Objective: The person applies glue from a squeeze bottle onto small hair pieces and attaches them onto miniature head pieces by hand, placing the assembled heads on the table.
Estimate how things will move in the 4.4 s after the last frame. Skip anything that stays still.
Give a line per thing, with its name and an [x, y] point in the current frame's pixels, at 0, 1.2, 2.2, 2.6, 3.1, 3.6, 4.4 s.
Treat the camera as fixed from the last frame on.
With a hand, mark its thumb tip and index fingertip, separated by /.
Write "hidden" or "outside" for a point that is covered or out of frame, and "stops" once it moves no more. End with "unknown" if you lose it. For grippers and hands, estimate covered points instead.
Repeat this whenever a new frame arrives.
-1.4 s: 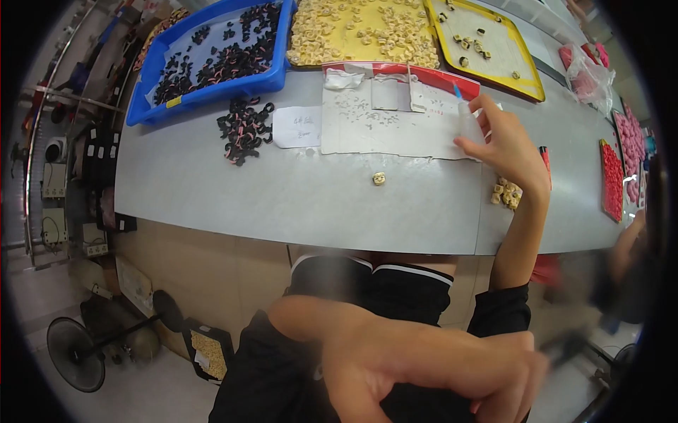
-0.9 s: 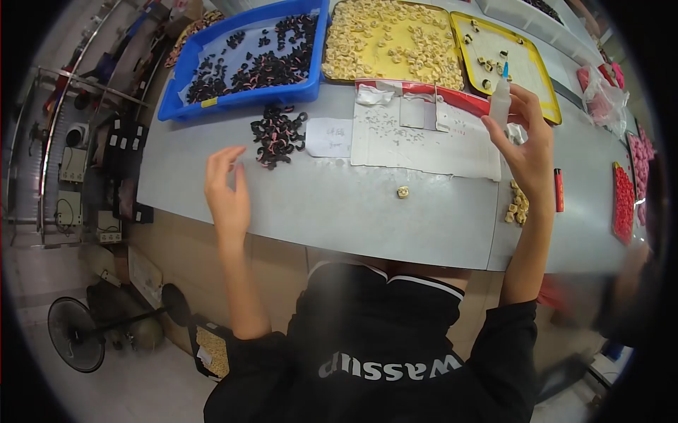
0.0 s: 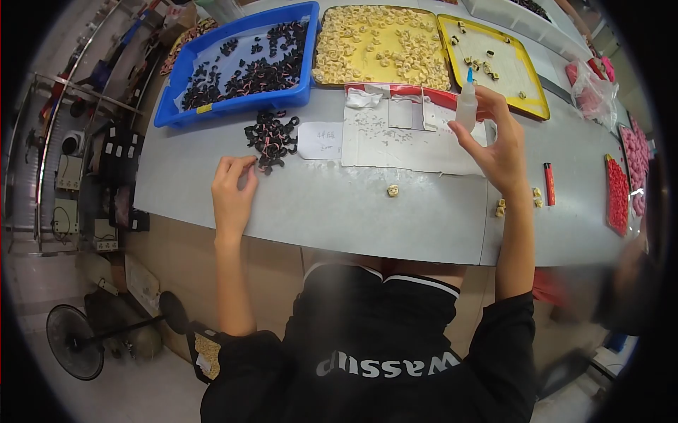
small black C-shaped hair piece: [257, 164] [393, 101] [432, 152] stops
left hand: [252, 171]/[253, 160] [398, 111]/[395, 96] [435, 162]/[433, 146] [437, 167]/[436, 146] [435, 174]/[436, 148] stops
right hand: [454, 127]/[472, 90] [460, 116]/[471, 83] [485, 104]/[464, 97] [499, 96]/[471, 98] [494, 98]/[474, 102] [496, 99]/[475, 104] [501, 98]/[482, 104]

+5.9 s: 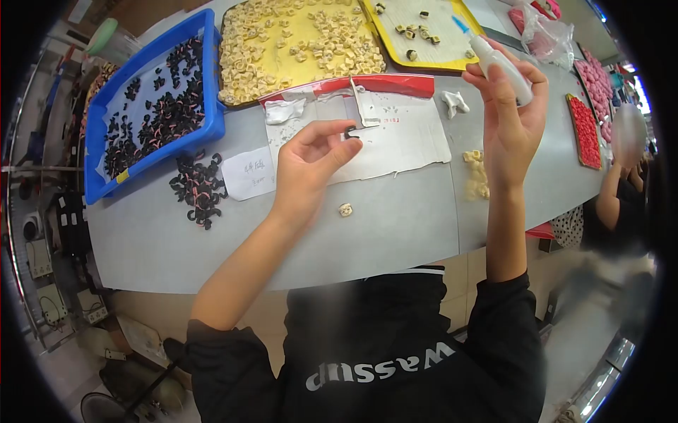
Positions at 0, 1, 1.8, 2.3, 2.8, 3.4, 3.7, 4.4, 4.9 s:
translucent glue bottle with blue nozzle: [499, 68] [414, 142] stops
small black C-shaped hair piece: [350, 133] [360, 145] [343, 133] [353, 137] [356, 140] [352, 140] [363, 159] [371, 175] [376, 176]
cream miniature head piece: hidden [473, 168] [411, 103] [376, 111] [369, 125] [361, 137] [371, 155] [378, 174] [371, 178]
left hand: [358, 145]/[354, 125] [367, 156]/[364, 137] [352, 143]/[347, 123] [362, 151]/[357, 127] [363, 155]/[358, 131] [362, 157]/[356, 131] [367, 172]/[362, 146] [376, 186]/[375, 159] [367, 185]/[371, 164]
right hand: [500, 67]/[510, 61] [466, 172]/[467, 156] [412, 107]/[415, 94] [386, 121]/[381, 103] [377, 136]/[379, 121] [376, 141]/[373, 132] [379, 154]/[380, 140] [384, 176]/[391, 138] [373, 181]/[358, 172]

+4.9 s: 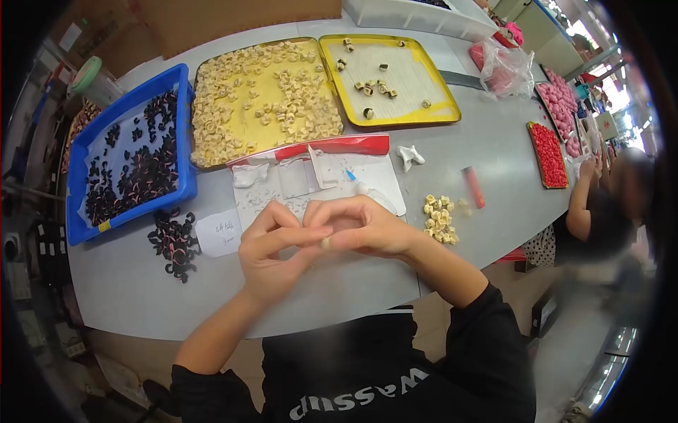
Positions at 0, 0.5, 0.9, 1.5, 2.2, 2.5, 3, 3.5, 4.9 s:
cream miniature head piece: [325, 243] [338, 247] [341, 268] [336, 265] [330, 261] stops
left hand: [323, 248]/[324, 231] [333, 252]/[325, 233] [335, 267]/[330, 259] [332, 266]/[321, 256] [332, 263]/[320, 250] [331, 261]/[317, 249] [329, 260]/[316, 250] [334, 264]/[318, 249] [334, 268]/[322, 253]
right hand: [326, 247]/[313, 238] [338, 256]/[319, 248] [346, 275]/[330, 271] [333, 273]/[321, 280] [331, 265]/[319, 277] [329, 262]/[318, 274] [330, 261]/[318, 274] [330, 264]/[321, 274] [326, 268]/[328, 275]

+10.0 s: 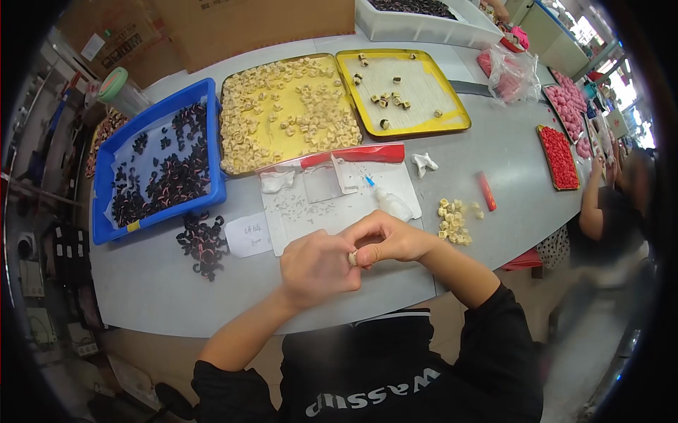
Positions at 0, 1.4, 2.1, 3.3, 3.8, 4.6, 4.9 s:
cream miniature head piece: [353, 258] [361, 273] [354, 268] stops
left hand: [355, 256]/[348, 243] [373, 280]/[357, 264] [356, 265]/[349, 258] [355, 262]/[348, 254] stops
right hand: [353, 261]/[352, 269] [364, 284]/[353, 282] [355, 278]/[348, 278] [355, 275]/[349, 274] [357, 280]/[352, 275] stops

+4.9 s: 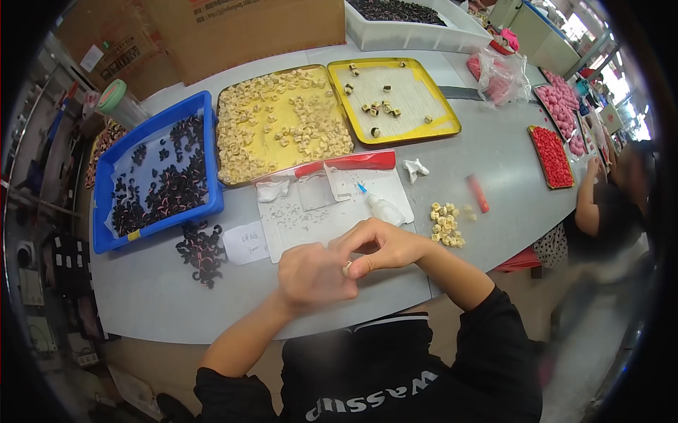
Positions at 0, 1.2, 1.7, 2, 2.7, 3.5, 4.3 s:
right hand: [350, 282]/[346, 278] [350, 282]/[344, 279] [347, 270]/[341, 272] stops

